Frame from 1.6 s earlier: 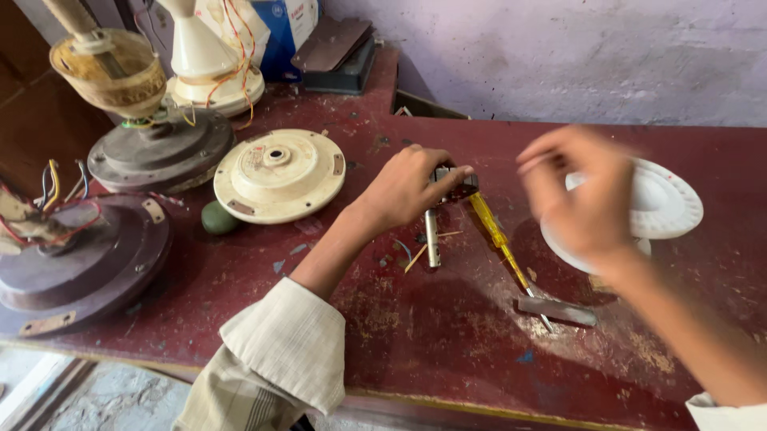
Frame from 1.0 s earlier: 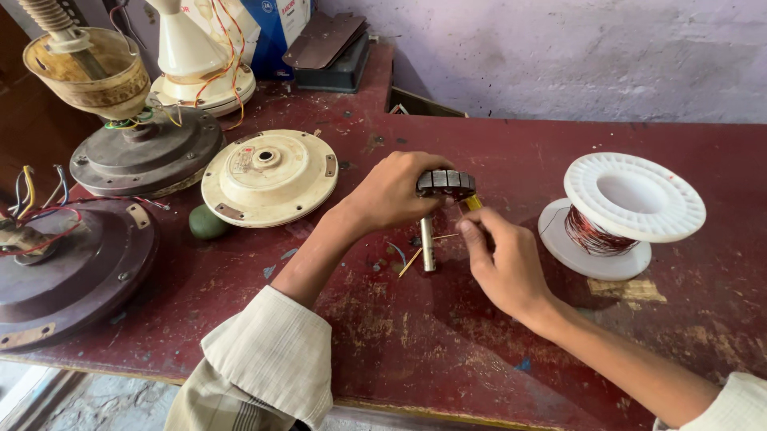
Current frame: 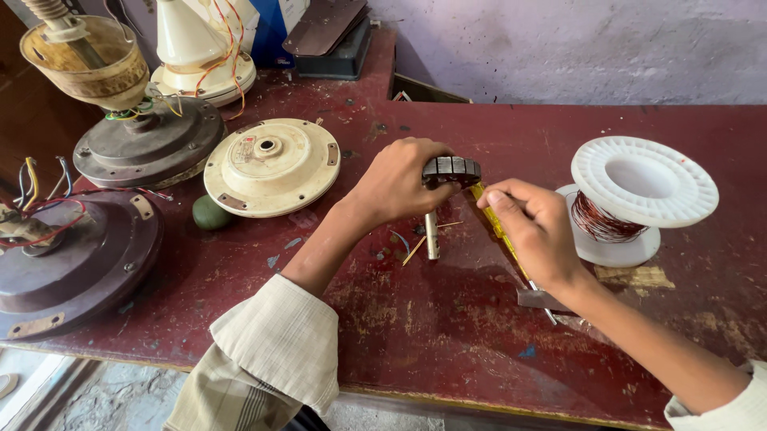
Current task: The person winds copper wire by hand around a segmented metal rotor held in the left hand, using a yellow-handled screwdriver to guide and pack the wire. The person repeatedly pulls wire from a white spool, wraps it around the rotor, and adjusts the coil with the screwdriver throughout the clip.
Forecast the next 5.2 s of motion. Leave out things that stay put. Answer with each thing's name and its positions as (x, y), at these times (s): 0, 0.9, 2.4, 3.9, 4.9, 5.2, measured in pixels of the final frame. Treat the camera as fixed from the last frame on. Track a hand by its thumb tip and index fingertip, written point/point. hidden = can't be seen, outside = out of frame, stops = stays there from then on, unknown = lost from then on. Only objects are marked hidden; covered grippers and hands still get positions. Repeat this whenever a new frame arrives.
segmented metal rotor with shaft: (446, 174) (451, 174) (462, 176) (471, 183) (449, 167) (464, 171)
strand of copper wire: (476, 195) (497, 177) hidden (498, 132) (479, 172) (484, 185)
left hand: (447, 186)/(447, 161) (452, 199)/(460, 165) (480, 194)/(477, 158) (480, 197)/(471, 153) (453, 167)/(435, 140) (464, 186)/(452, 153)
right hand: (492, 196)/(480, 206) (512, 177)/(492, 190) (508, 141)/(485, 146) (527, 98)/(514, 111) (499, 166)/(507, 178) (493, 203)/(500, 202)

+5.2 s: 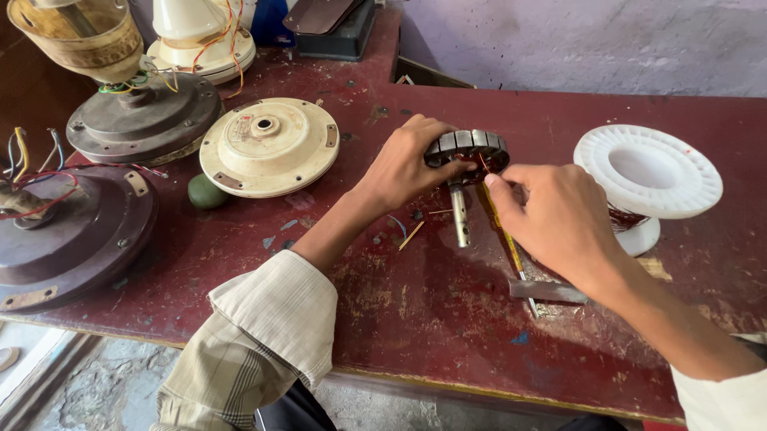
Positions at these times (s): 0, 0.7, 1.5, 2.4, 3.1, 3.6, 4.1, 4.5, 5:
strand of copper wire: (485, 168) (467, 205) hidden (488, 187) (513, 161) (531, 144) (514, 126) (481, 128) (490, 222)
left hand: (464, 169)/(454, 134) (460, 180)/(465, 144) (478, 183)/(469, 151) (482, 182)/(479, 149) (479, 185)/(478, 147) (471, 182)/(464, 155) (470, 178)/(464, 156) (465, 179)/(461, 157) (467, 179)/(456, 154)
right hand: (494, 186)/(501, 186) (455, 236)/(463, 244) (519, 149)/(538, 175) (497, 199)/(475, 149) (520, 157)/(523, 139) (513, 141)/(540, 141) (508, 128)/(513, 138) (479, 119)/(481, 143) (501, 265)/(507, 263)

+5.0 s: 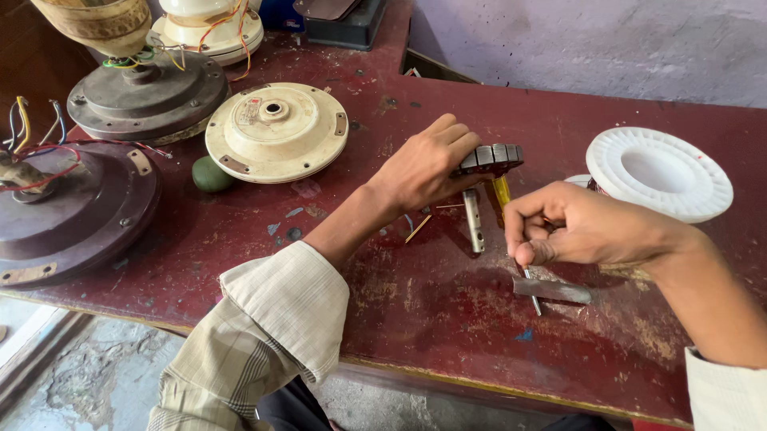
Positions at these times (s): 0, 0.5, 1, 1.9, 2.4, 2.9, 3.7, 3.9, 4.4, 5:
segmented metal rotor with shaft: (481, 162) (468, 150) (468, 150) (463, 153) (466, 154) (459, 157) (469, 152) stops
strand of copper wire: (505, 221) (530, 180) (553, 142) (562, 155) hidden hidden (503, 161) (498, 170) (486, 190) (522, 151)
left hand: (480, 177)/(471, 151) (461, 165)/(450, 139) (478, 162)/(463, 135) (470, 171)/(468, 133) (480, 170)/(470, 140) (477, 168)/(478, 132) (476, 170)/(477, 133) (479, 168)/(480, 135) (488, 163)/(481, 134) (483, 169)/(477, 142)
right hand: (513, 265)/(520, 263) (565, 217)/(565, 212) (677, 121)/(672, 103) (502, 192)/(490, 157) (511, 149)/(493, 169) (491, 157)/(467, 156) (517, 167)/(537, 190) (505, 175)/(518, 175) (491, 214)/(493, 221) (543, 155)/(544, 181)

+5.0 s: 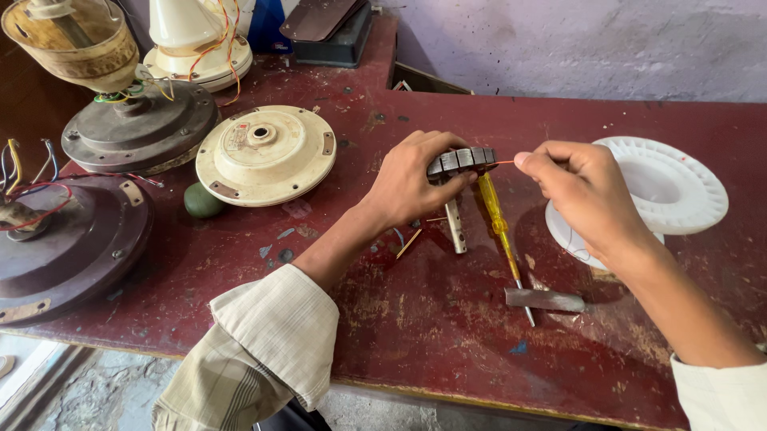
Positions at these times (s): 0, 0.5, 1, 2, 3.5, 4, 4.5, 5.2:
segmented metal rotor with shaft: (458, 165) (452, 169) (445, 169) (440, 170) (447, 171) stops
strand of copper wire: (506, 162) (502, 138) (480, 132) hidden (511, 229) (469, 197) (479, 257) (495, 264)
left hand: (469, 181)/(462, 153) (468, 181)/(464, 149) (465, 177)/(456, 149) (466, 184)/(455, 150) (451, 183)/(456, 148) (457, 178)/(445, 159) stops
right hand: (527, 164)/(530, 191) (523, 126)/(520, 145) (490, 107)/(477, 128) (495, 157)/(520, 205) (474, 181)/(475, 196) (470, 224)/(468, 229) (489, 324)/(501, 333) outside

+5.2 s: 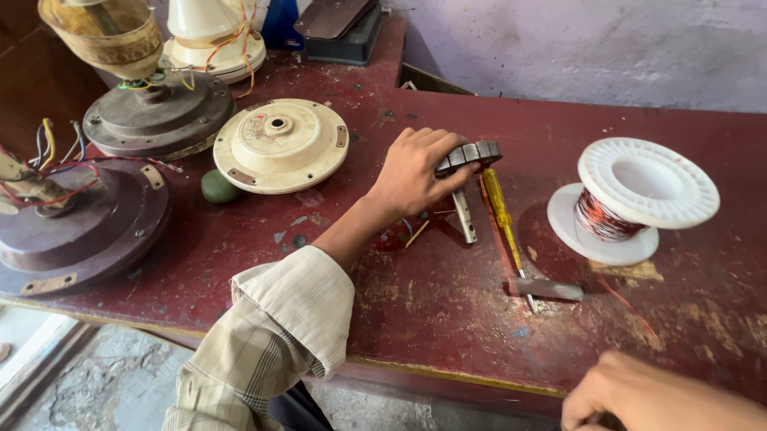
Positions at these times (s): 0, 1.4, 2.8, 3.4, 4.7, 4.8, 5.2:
segmented metal rotor with shaft: (463, 159) (482, 155) stops
white spool of copper wire: (629, 201) (627, 107) (527, 92) (585, 62) (523, 103) (515, 108) (608, 127)
strand of copper wire: (501, 251) (521, 252) (538, 225) (641, 215) (503, 239) (635, 227) (601, 217)
left hand: (471, 170)/(461, 150) (517, 72)/(514, 39) (526, 26)/(502, 50) (546, 9)/(562, 18) unknown
right hand: outside (686, 107)/(689, 45) (634, 128)/(596, 139) (661, 79)/(615, 98) (588, 156)/(567, 170) (642, 117)/(620, 128) (574, 137)/(562, 152)

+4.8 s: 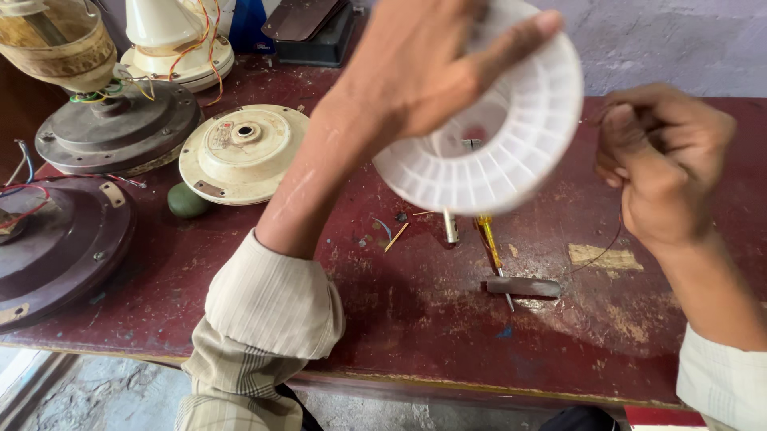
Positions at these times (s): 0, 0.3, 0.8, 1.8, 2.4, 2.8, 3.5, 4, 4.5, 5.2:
segmented metal rotor with shaft: (449, 223) (449, 223) (449, 223) (449, 223) (449, 223) (449, 223) (448, 169) (455, 160) (443, 165) (439, 175)
white spool of copper wire: (479, 114) (583, 129) (463, 88) (528, 180) (620, 134) (610, 168) (610, 176) stops
strand of copper wire: (617, 231) (583, 221) (541, 208) hidden (487, 179) hidden hidden (475, 187) (485, 168) hidden
left hand: (540, 32)/(501, 45) (524, 24)/(557, 52) (506, 15)/(487, 2) (567, 93)/(507, 115) (553, 129)/(517, 97) (480, 153)/(471, 150) (435, 175)/(416, 158) (453, 184)/(442, 135) (442, 182)/(448, 153) (458, 186)/(445, 156)
right hand: (619, 116)/(598, 129) (551, 138)/(540, 154) (526, 162)/(514, 172) (645, 125)/(606, 147) (684, 103)/(662, 106) (667, 122)/(652, 129) (487, 199)/(490, 192) (478, 203)/(478, 207) (506, 171)/(486, 178) (488, 151)/(486, 159)

